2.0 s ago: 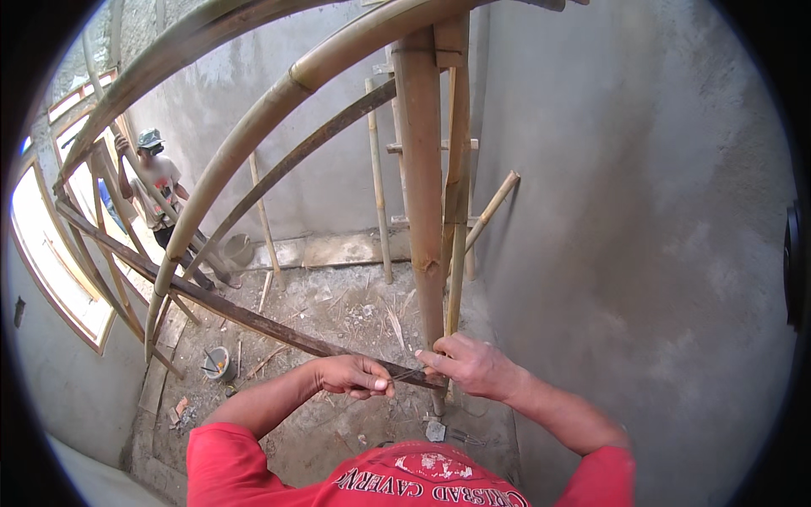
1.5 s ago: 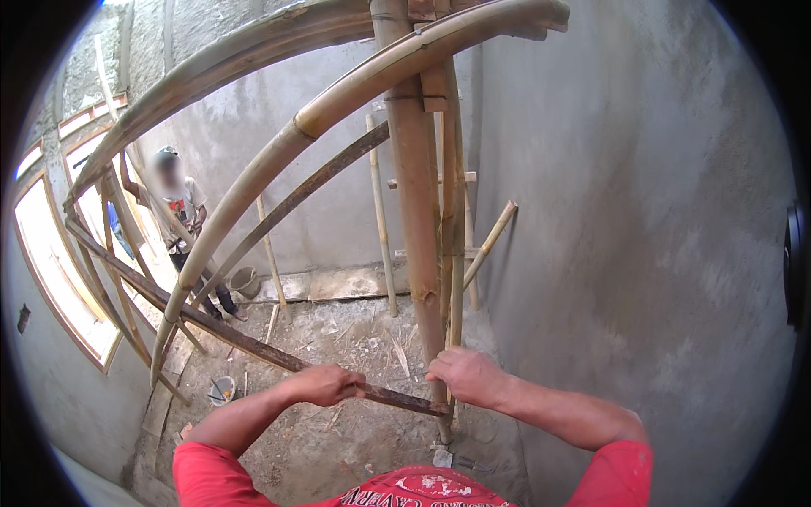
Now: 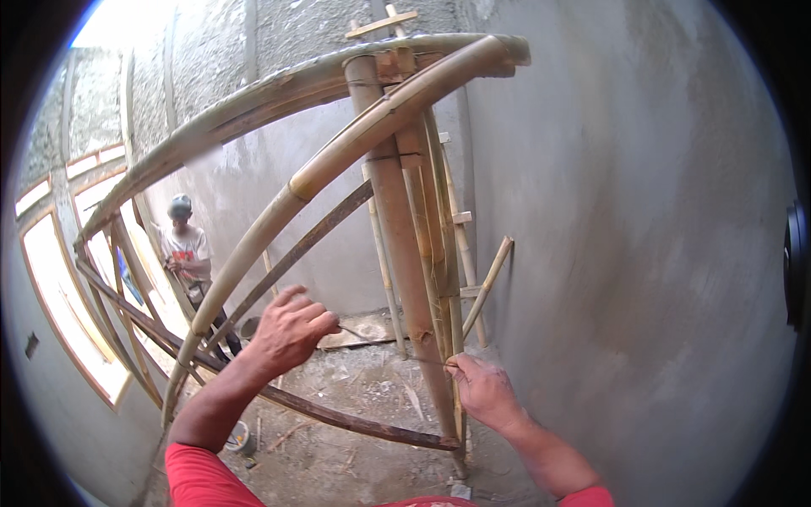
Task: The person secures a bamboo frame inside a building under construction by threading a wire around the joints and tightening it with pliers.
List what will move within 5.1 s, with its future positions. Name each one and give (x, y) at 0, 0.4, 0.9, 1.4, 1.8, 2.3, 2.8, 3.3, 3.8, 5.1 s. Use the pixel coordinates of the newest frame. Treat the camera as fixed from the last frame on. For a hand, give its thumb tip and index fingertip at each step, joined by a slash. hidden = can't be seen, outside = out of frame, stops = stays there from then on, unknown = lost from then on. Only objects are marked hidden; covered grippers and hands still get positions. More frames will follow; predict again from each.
dark tie wire: (393, 351) (412, 355) (516, 288) (413, 219) (342, 114) (333, 87) (350, 101) (366, 131) hidden (356, 133)
left hand: (333, 326)/(325, 323) (347, 353)/(346, 341) (282, 131)/(291, 130) (335, 176)/(342, 188) (331, 83)/(342, 87) (361, 119)/(357, 99) (376, 112)/(376, 103) (355, 110)/(358, 103) (356, 93)/(358, 99) (354, 101)/(360, 97)
right hand: (458, 368)/(457, 359) (485, 389)/(473, 387) (540, 329)/(537, 319) (445, 251)/(446, 248) (431, 199)/(432, 197) (390, 138)/(380, 129) (355, 85)/(354, 81) (409, 165)/(414, 140) (326, 96)/(312, 82) (378, 159)/(383, 160)

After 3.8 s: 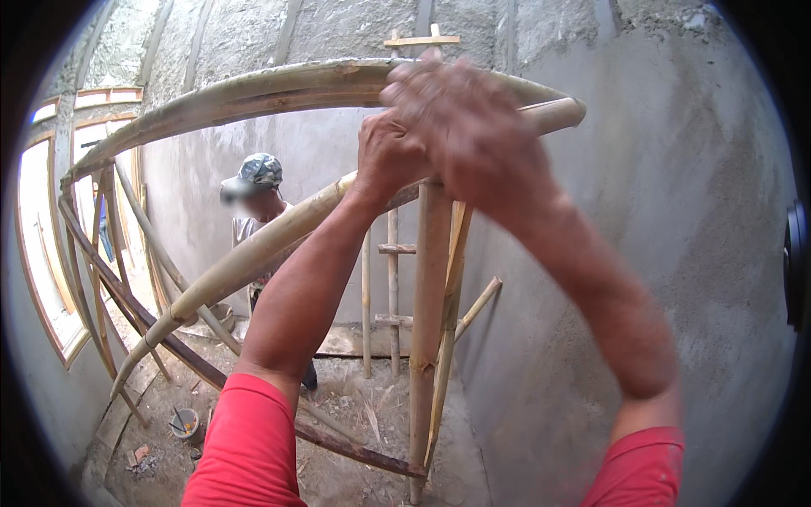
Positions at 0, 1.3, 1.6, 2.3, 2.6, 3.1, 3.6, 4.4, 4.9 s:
dark tie wire: hidden (441, 161) (432, 150) (410, 126) (400, 116) stops
pliers with blue and yellow handles: hidden hidden hidden outside (397, 468) (504, 298) (458, 159) (438, 108) (438, 112)
right hand: (433, 114)/(424, 94) (442, 191)/(443, 193) (423, 387)/(420, 394) outside (405, 503)/(412, 480) (457, 350)/(471, 335) (465, 210)/(463, 180) (505, 118)/(468, 67) (487, 118)/(478, 83)

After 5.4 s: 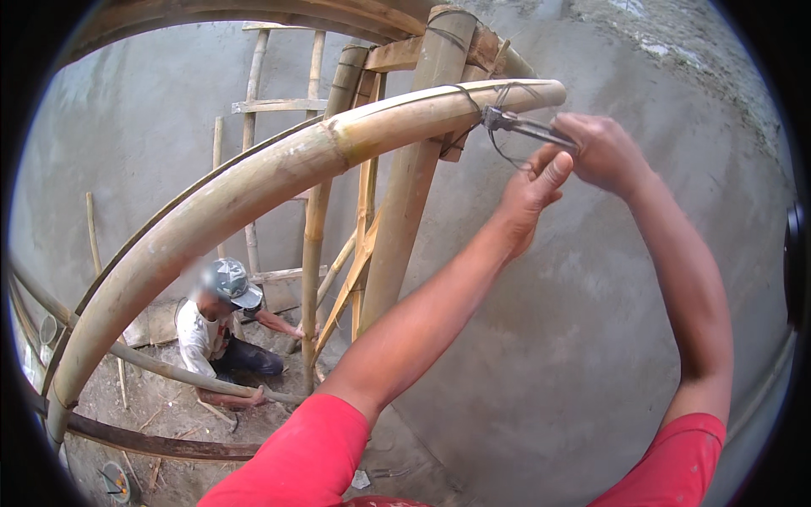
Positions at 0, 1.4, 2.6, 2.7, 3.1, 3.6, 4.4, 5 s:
dark tie wire: (484, 117) (481, 114) (478, 112) (474, 109) (467, 113) (461, 113) (469, 112) (470, 113)
pliers with blue and yellow handles: (532, 131) (541, 111) (536, 187) (531, 186) (502, 230) (538, 205) (526, 205) (541, 192)
left hand: (561, 160)/(553, 144) (595, 120)/(598, 131) (380, 151)/(369, 91) (379, 150)/(366, 87) (384, 145)/(382, 84) (514, 107)/(532, 126) (487, 128)/(519, 124) (514, 112)/(521, 144)
right hand: (553, 153)/(561, 140) (615, 95)/(620, 82) (542, 245)/(573, 278) (532, 245)/(559, 276) (516, 237)/(497, 298) (540, 256)/(553, 244) (551, 243)/(536, 278) (545, 230)/(564, 217)

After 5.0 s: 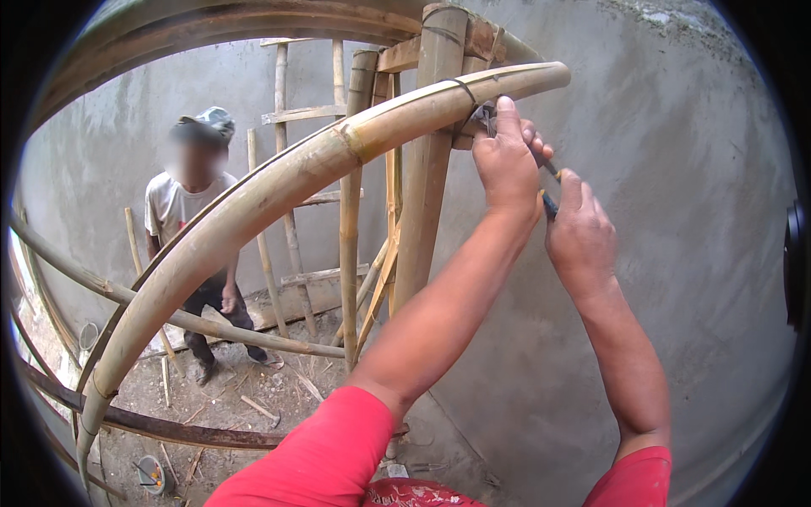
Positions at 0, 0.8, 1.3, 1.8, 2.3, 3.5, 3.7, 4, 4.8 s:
pliers with blue and yellow handles: (539, 162) (483, 215) (438, 392) (432, 486) (419, 491) outside outside outside hidden
left hand: (506, 98)/(516, 124) (466, 111)/(411, 70) (503, 126)/(453, 73) unknown
right hand: (548, 196)/(563, 182) (479, 252)/(493, 216) (456, 398)/(447, 393) (456, 475)/(441, 478) (434, 491)/(411, 489) outside outside outside outside

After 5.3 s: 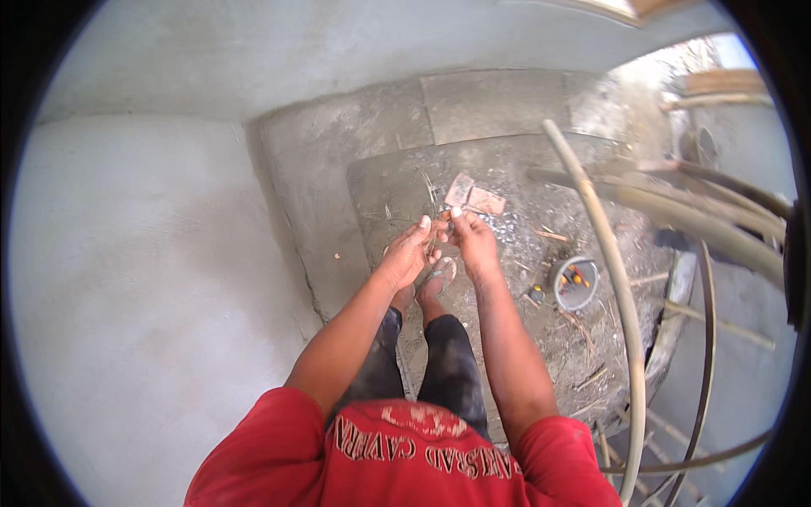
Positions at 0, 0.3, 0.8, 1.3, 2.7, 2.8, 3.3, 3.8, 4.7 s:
long pale bamboo pole: (623, 292) (623, 292) (623, 292) (623, 292) (642, 492) (638, 500) outside outside outside
thin tie wire: (440, 222) (532, 258) (572, 310) (632, 299) (671, 376) (673, 385) (622, 416) (577, 418) (571, 422)
left hand: (428, 223)/(440, 227) (507, 275)/(507, 278) (571, 294)/(564, 299) (581, 208)/(555, 218) (633, 357)/(658, 359) (654, 373)/(685, 380) (630, 406)/(668, 429) (575, 396)/(587, 393) (565, 410)/(596, 409)
right hand: (453, 213)/(446, 214) (559, 245)/(546, 230) (608, 319)/(619, 296) (644, 394)/(645, 381) (682, 402)/(673, 375) (675, 406)/(662, 380) (608, 431)/(579, 404) (562, 448)/(563, 425) (566, 437)/(545, 422)

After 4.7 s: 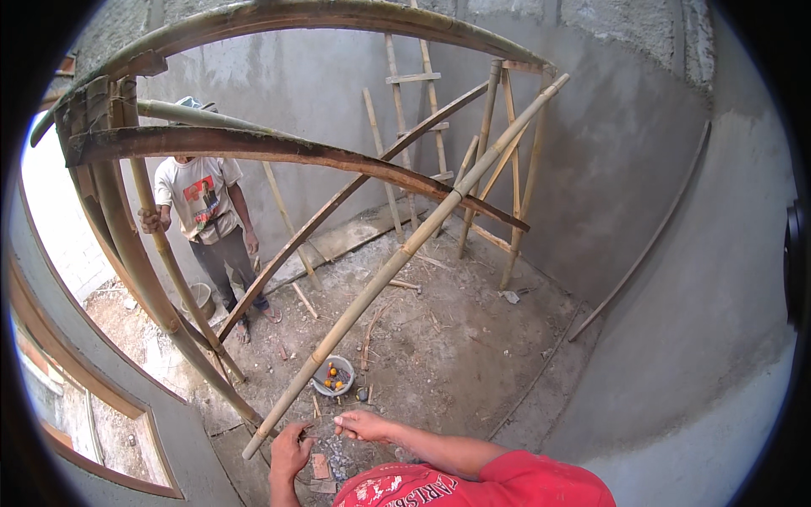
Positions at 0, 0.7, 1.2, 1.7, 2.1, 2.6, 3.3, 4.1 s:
thin tie wire: (323, 425) (426, 370) (453, 384) (461, 419) (481, 417) (414, 405) (424, 432) (439, 432)
left hand: (313, 441)/(303, 422) (152, 294)/(140, 291) (158, 292)/(156, 297) (150, 294)/(148, 300) (157, 300)/(153, 301) (168, 288)/(157, 292) (168, 282)/(157, 286) (165, 290)/(154, 291)
right hand: (335, 418)/(340, 433) (427, 372)/(422, 382) (452, 388)/(454, 391) (462, 419)/(467, 424) (483, 418)/(488, 423) (416, 407)/(420, 406) (424, 433)/(429, 438) (438, 433)/(445, 439)

